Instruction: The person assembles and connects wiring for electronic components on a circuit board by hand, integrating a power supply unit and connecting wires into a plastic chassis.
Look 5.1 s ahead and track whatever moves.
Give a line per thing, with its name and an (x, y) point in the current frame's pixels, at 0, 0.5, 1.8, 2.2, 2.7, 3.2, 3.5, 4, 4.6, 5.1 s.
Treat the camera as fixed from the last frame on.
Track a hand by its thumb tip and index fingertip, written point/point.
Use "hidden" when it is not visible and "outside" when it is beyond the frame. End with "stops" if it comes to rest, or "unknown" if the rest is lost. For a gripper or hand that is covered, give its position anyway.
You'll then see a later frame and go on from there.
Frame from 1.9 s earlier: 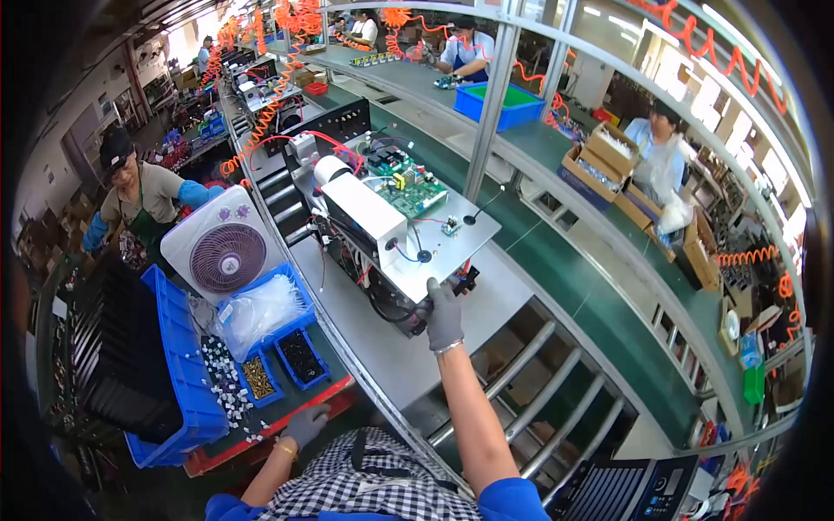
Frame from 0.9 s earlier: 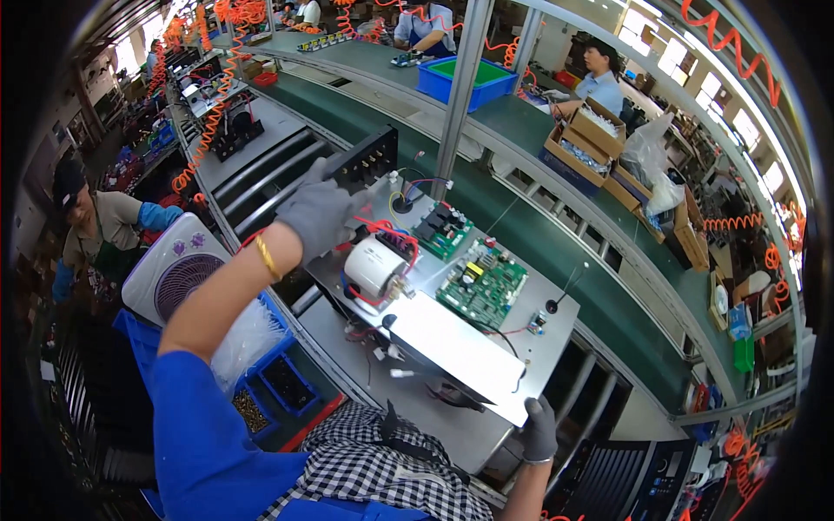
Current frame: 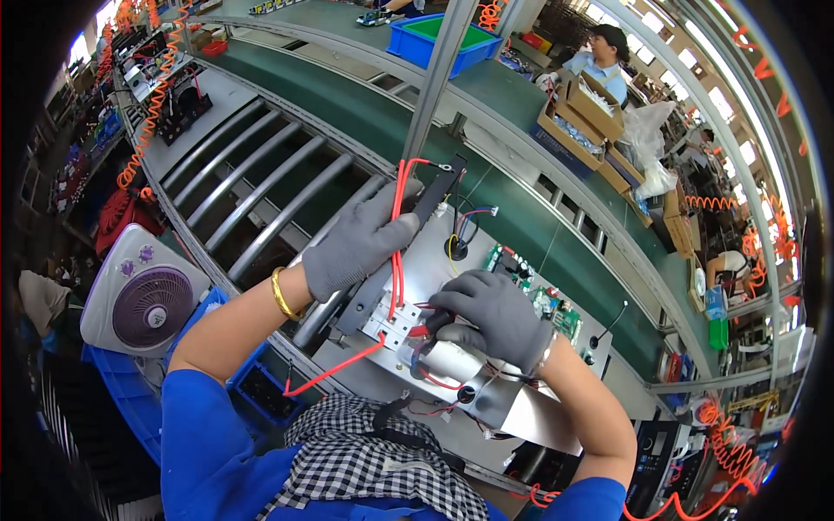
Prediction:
metal chassis with circuit boards: (472, 332) (474, 325) (482, 333) (505, 339) stops
pair of thick red power leads: (397, 228) (397, 227) (393, 233) (411, 212) stops
red wire harness with white plug: hidden hidden (450, 295) (463, 306) (472, 268) (462, 279) (437, 277) (433, 275) (427, 281) (432, 275)
left hand: (410, 220)/(417, 196) (410, 218)/(417, 195) (407, 220)/(409, 205) (445, 316)/(438, 281) (416, 298)/(409, 271) (497, 276)/(487, 263) (473, 269)/(458, 257) (470, 273)/(450, 260) (464, 273)/(446, 265) (473, 265)/(455, 257)
right hand: (447, 334)/(444, 300) (424, 303)/(424, 283) (468, 317)/(471, 304) (452, 349)/(476, 325) (496, 271)/(495, 260) (520, 279)/(518, 257) (553, 343)/(556, 324) (540, 391)/(543, 377) (529, 398)/(529, 381) (536, 390)/(533, 378)

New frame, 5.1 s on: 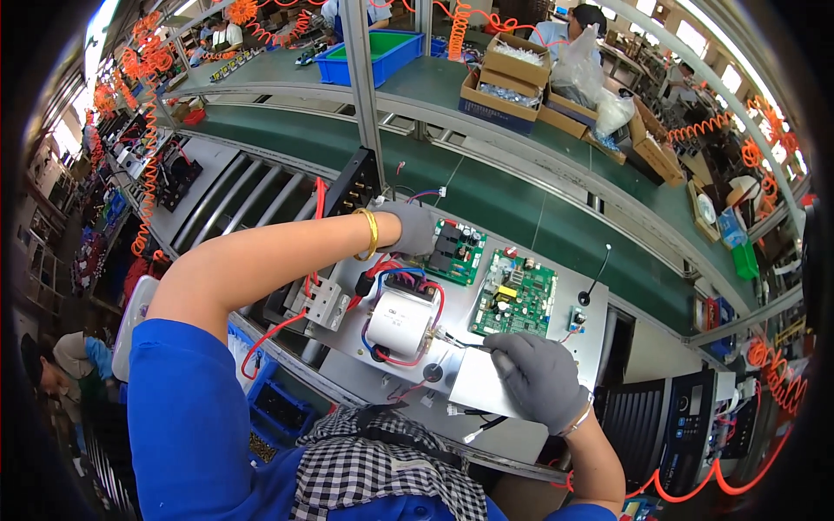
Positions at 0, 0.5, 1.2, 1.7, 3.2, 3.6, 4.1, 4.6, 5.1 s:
red wire harness with white plug: (384, 264) (385, 263) (386, 258) hidden (400, 258) stops
thin white wire with plug: hidden hidden (464, 319) (496, 326) (521, 322) (511, 323) (500, 324) (489, 325) (493, 326)
left hand: (427, 247)/(410, 245) (433, 255)/(415, 264) (426, 253)/(408, 260) (507, 283)/(507, 276) (507, 315)/(501, 307) (500, 315)/(496, 309) (508, 327)/(508, 318) (518, 279)/(513, 272) (522, 265)/(520, 259)
right hand: (498, 357)/(493, 345) (500, 355)/(496, 345) (490, 306)/(491, 300) (516, 322)/(516, 319) (527, 330)/(522, 335) (509, 344)/(516, 340) (508, 344)/(507, 337) (504, 337)/(514, 334) (510, 337)/(522, 333)

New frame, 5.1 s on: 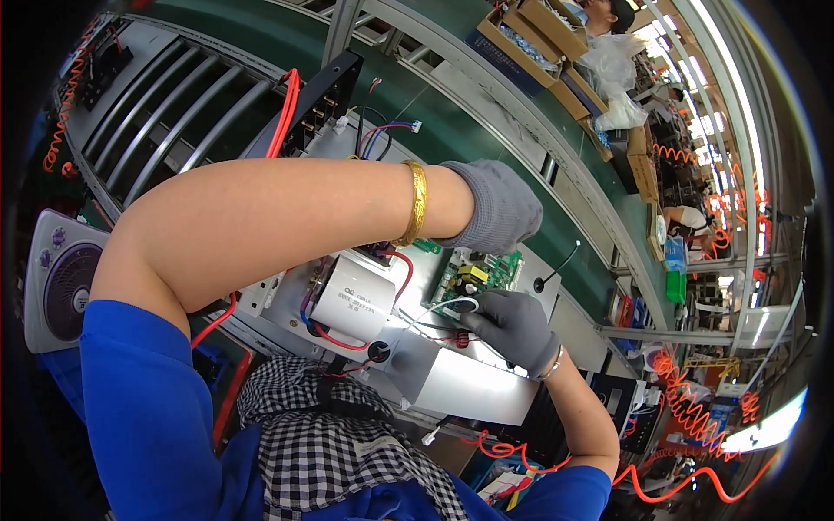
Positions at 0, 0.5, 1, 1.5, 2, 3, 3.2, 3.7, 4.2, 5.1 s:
black cable with red tip and small plug: (364, 108) (364, 108) (364, 108) (364, 108) (364, 108) (453, 126) (466, 129) (446, 162) (464, 186) (440, 179)
left hand: (504, 249)/(499, 237) (517, 234)/(509, 224) (517, 216)/(510, 208) (548, 162)/(536, 156) (556, 50)/(555, 44) (535, 26)/(536, 25) (467, 97)/(463, 82) (378, 149)/(382, 140) (365, 174)/(372, 164) (355, 174)/(361, 155)
right hand: (469, 320)/(480, 315) (469, 319)/(477, 315) (466, 321)/(475, 317) (471, 321)/(475, 312) (393, 134)/(394, 116) (407, 115)/(402, 122) (432, 140)/(424, 151) (465, 162)/(455, 168) (497, 203)/(486, 197) (472, 205)/(461, 193)

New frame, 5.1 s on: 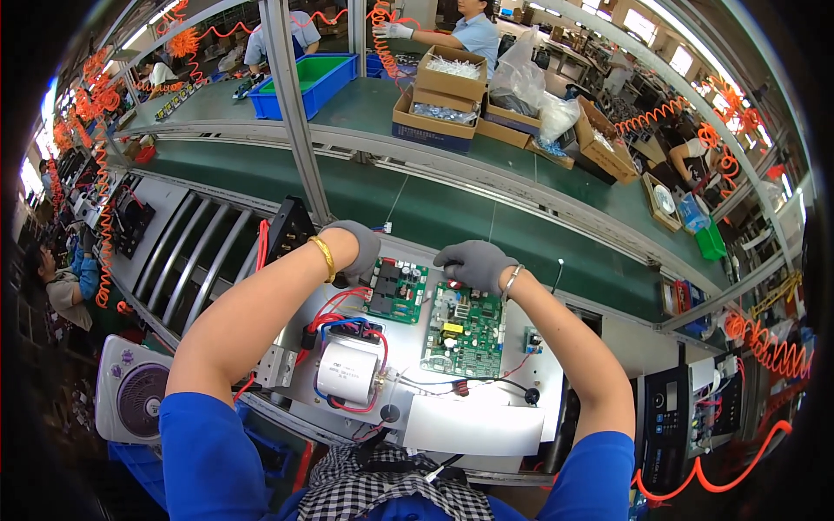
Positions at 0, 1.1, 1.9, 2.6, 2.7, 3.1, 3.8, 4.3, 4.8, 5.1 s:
multicolored wires with white plug: hidden hidden (395, 240) (429, 279) (430, 278) (429, 284) stops
left hand: (347, 279)/(349, 262) (350, 283)/(349, 269) (355, 282)/(355, 271) (432, 275)/(414, 285) (428, 276)/(413, 284) (417, 253)/(408, 265) (410, 227)/(402, 238) (400, 245)/(404, 233) (413, 225)/(407, 229) (415, 224)/(408, 229)
right hand: (450, 271)/(440, 264) (444, 274)/(438, 266) (463, 298)/(462, 292) (437, 285)/(438, 262) (439, 286)/(441, 277) (435, 285)/(440, 290) stops

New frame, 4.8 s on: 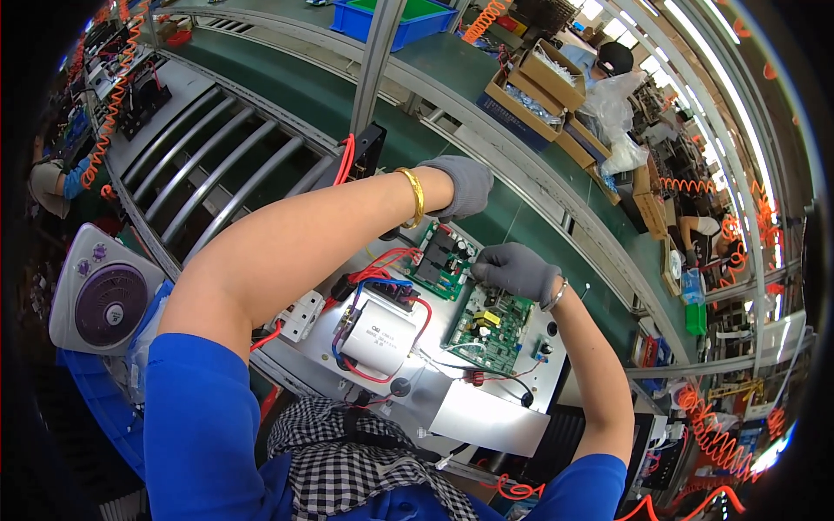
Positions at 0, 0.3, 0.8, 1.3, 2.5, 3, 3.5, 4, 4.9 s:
multicolored wires with white plug: (470, 268) (469, 269) hidden hidden (484, 200) (473, 209) (472, 210) (473, 189) (488, 182)
left hand: (478, 202)/(466, 202) (480, 202)/(468, 203) (479, 193)/(467, 193) (501, 133)/(490, 136) (431, 229)/(417, 230) (403, 236)/(392, 237) (402, 241)/(389, 236) (413, 243)/(392, 246) (482, 180)/(479, 171)
right hand: (474, 272)/(479, 277) (471, 270)/(478, 275) (469, 270)/(482, 281) (446, 209)/(451, 199) (475, 210)/(469, 207) (461, 221)/(457, 217) (459, 222)/(455, 220) (473, 198)/(461, 198) (506, 179)/(493, 191)

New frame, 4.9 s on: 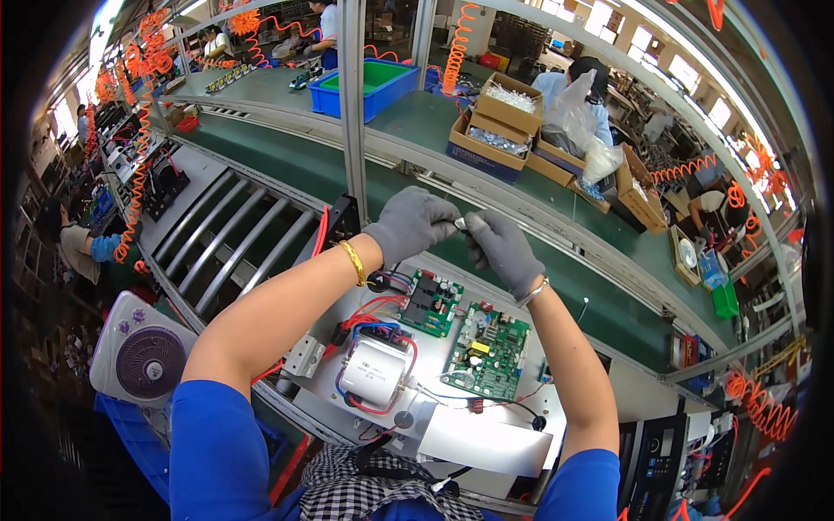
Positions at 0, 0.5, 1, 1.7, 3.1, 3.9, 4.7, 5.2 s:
multicolored wires with white plug: (460, 224) (461, 281) hidden hidden hidden hidden hidden hidden
left hand: (454, 223)/(452, 216) (421, 261)/(410, 255) (416, 271)/(407, 266) (436, 245)/(426, 248) (443, 273)/(427, 270) (441, 271)/(429, 267) (435, 276)/(428, 270) (445, 260)/(437, 255)
right hand: (474, 218)/(468, 231) (468, 263)/(459, 270) (496, 404)/(493, 386) (488, 436)/(482, 422) (497, 447)/(484, 435) (502, 451)/(488, 439) (500, 450)/(487, 441) (500, 445)/(484, 434)

